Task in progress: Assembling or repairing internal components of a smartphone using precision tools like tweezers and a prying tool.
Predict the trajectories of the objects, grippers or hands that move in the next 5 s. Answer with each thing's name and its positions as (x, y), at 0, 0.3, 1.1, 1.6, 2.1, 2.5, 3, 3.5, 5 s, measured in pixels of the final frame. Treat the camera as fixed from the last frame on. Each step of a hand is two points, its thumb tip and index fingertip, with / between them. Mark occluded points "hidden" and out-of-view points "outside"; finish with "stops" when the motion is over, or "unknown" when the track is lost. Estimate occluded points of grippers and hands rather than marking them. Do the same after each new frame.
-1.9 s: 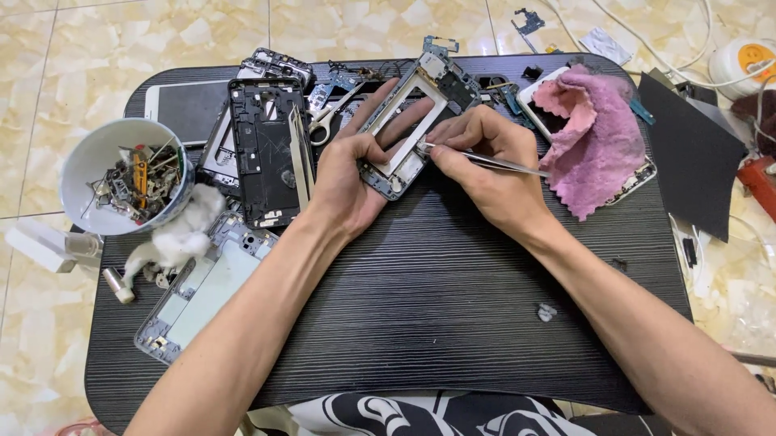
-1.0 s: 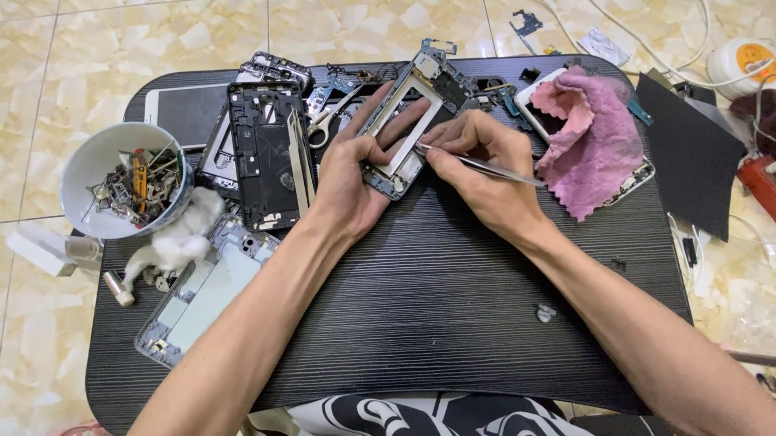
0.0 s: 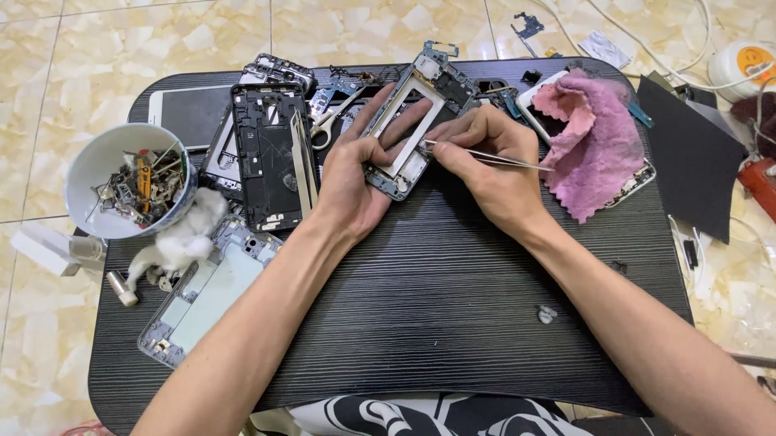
gray phone midframe with rectangular opening: (415, 128) (415, 132) (416, 132) (415, 132) (427, 140) (398, 124) (393, 129) stops
left hand: (385, 165)/(392, 83) (387, 170)/(396, 87) (388, 170)/(394, 87) (387, 167)/(395, 90) (444, 181)/(420, 140) (435, 146)/(391, 131) (429, 147)/(388, 135) stops
right hand: (438, 151)/(464, 159) (436, 155)/(465, 163) (437, 156)/(466, 165) (449, 141)/(472, 144) (440, 132)/(464, 135) (445, 129)/(462, 129) (438, 131)/(451, 139) stops

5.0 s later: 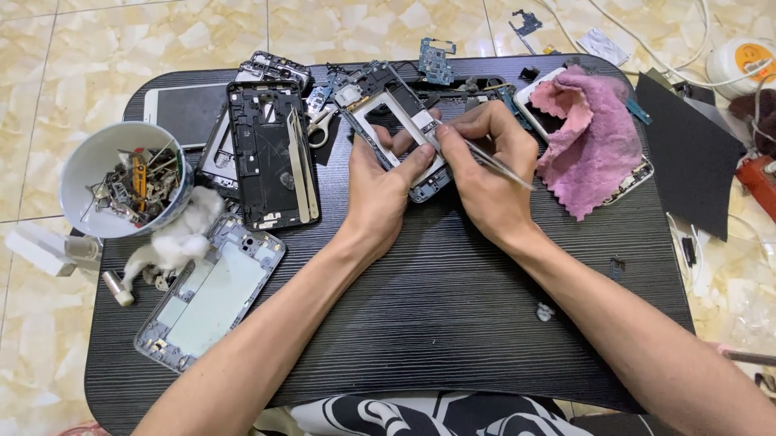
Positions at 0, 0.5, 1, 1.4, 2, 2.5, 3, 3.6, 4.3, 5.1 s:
left hand: (428, 146)/(388, 138) (433, 146)/(390, 136) (429, 150)/(390, 141) (426, 152)/(389, 144) (430, 150)/(389, 143) (427, 152)/(389, 146) (431, 148)/(390, 141) (429, 153)/(390, 145) (431, 151)/(391, 144) (424, 146)/(384, 118)

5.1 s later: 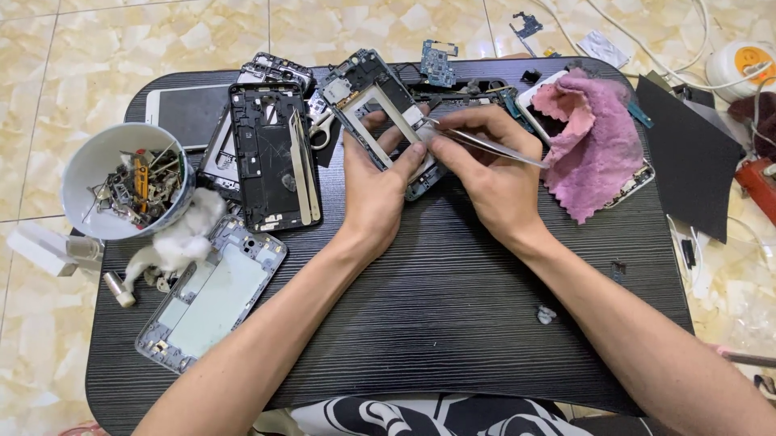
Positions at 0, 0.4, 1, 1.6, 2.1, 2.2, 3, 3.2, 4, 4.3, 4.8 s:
left hand: (425, 144)/(385, 117) (423, 141)/(397, 113) stops
right hand: (432, 139)/(444, 127) (436, 131)/(448, 136) (433, 134)/(443, 143) (437, 128)/(444, 138) (443, 124)/(451, 133) (442, 125)/(451, 133) (434, 130)/(445, 143) stops

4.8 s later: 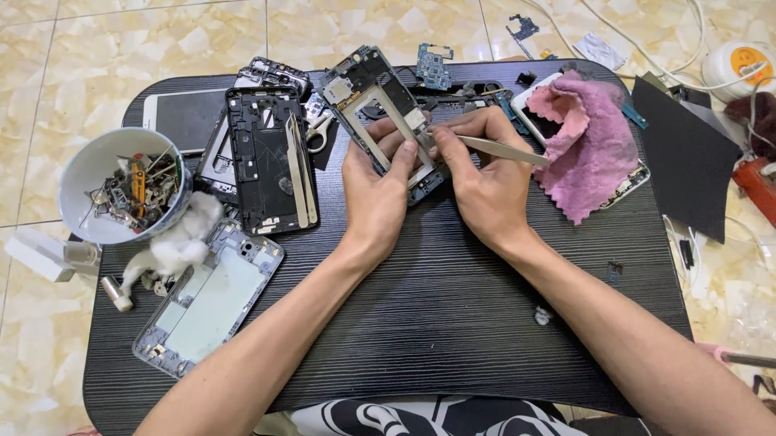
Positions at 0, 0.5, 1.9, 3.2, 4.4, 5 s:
left hand: (411, 143)/(397, 119) (410, 143)/(395, 119) (408, 146)/(393, 123) (408, 148)/(396, 123) (427, 152)/(389, 123) (423, 146)/(407, 103)

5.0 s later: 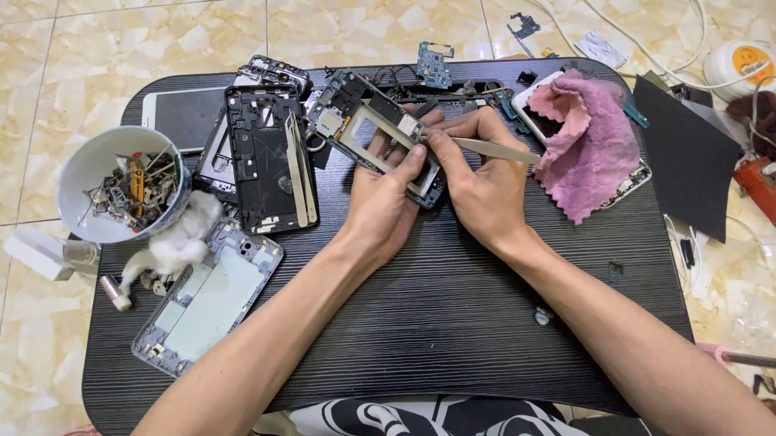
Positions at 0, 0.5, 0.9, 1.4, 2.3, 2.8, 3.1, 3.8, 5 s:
silver metal tweezers: (481, 147) (480, 151) (487, 145) (481, 154) (483, 147) (482, 147) (486, 145) (493, 140) (501, 127)
left hand: (422, 146)/(406, 103) (420, 145)/(405, 107) (423, 147)/(407, 108) (424, 147)/(411, 107) (423, 148)/(408, 111) (421, 150)/(408, 112) (422, 147)/(406, 116) (421, 151)/(413, 117) (423, 152)/(419, 115)
right hand: (432, 133)/(441, 143) (427, 133)/(435, 144) (433, 130)/(440, 142) (429, 135)/(435, 147) (433, 131)/(439, 144) (433, 130)/(438, 142) (435, 128)/(440, 139) (441, 129)/(450, 141) (450, 127)/(457, 136)

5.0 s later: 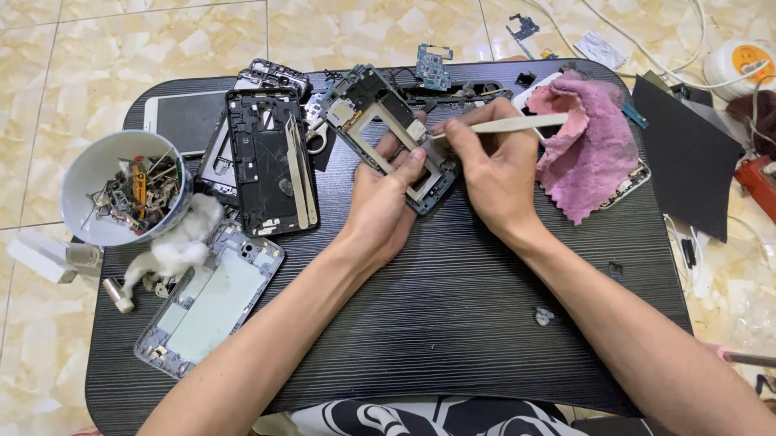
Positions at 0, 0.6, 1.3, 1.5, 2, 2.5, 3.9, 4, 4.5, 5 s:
silver metal tweezers: (500, 126) (497, 120) (493, 124) (498, 122) (496, 122) (495, 121) (496, 121) (496, 123) (482, 124) (499, 111)
left hand: (421, 152)/(417, 115) (422, 151)/(419, 116) (425, 155)/(419, 123) (425, 158)/(419, 125) (426, 159)/(421, 126) (427, 159)/(420, 126) (419, 155)/(403, 130) (417, 155)/(406, 130) (415, 158)/(388, 117) (431, 159)/(354, 89)
right hand: (448, 127)/(455, 136) (446, 124)/(452, 133) (444, 125)/(448, 136) (447, 125)/(451, 134) (451, 127)/(452, 135) (449, 124)/(452, 134) (447, 126)/(452, 134) (443, 127)/(453, 129) (442, 133)/(455, 121) (448, 119)/(455, 115)

